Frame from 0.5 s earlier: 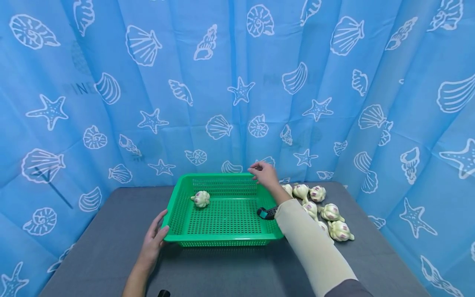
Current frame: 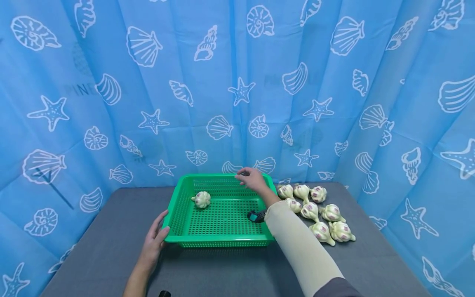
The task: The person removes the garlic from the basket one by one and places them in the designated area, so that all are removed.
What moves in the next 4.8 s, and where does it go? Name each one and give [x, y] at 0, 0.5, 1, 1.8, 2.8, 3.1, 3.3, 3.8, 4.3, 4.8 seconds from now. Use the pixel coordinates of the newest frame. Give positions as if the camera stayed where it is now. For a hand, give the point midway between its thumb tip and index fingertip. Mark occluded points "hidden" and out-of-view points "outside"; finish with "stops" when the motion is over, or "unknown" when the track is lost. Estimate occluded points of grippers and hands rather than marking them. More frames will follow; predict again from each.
white garlic bulb with purple streaks: [202, 199] [202, 199] [202, 199] [200, 200] [221, 207] [222, 202] [223, 200] [231, 193] [245, 189] [273, 178]
right hand: [241, 175] [225, 182] [213, 189] [200, 203] [221, 210] [222, 205] [223, 202] [230, 195] [245, 190] [273, 177]

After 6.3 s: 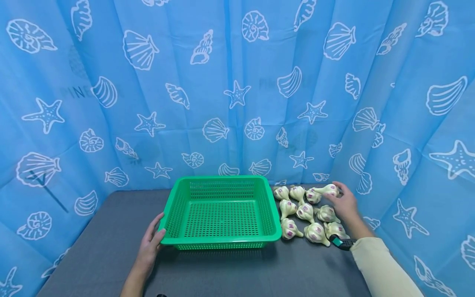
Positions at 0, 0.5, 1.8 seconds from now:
white garlic bulb with purple streaks: [330, 191] [340, 200] [335, 204]
right hand: [334, 188] [344, 199] [346, 199]

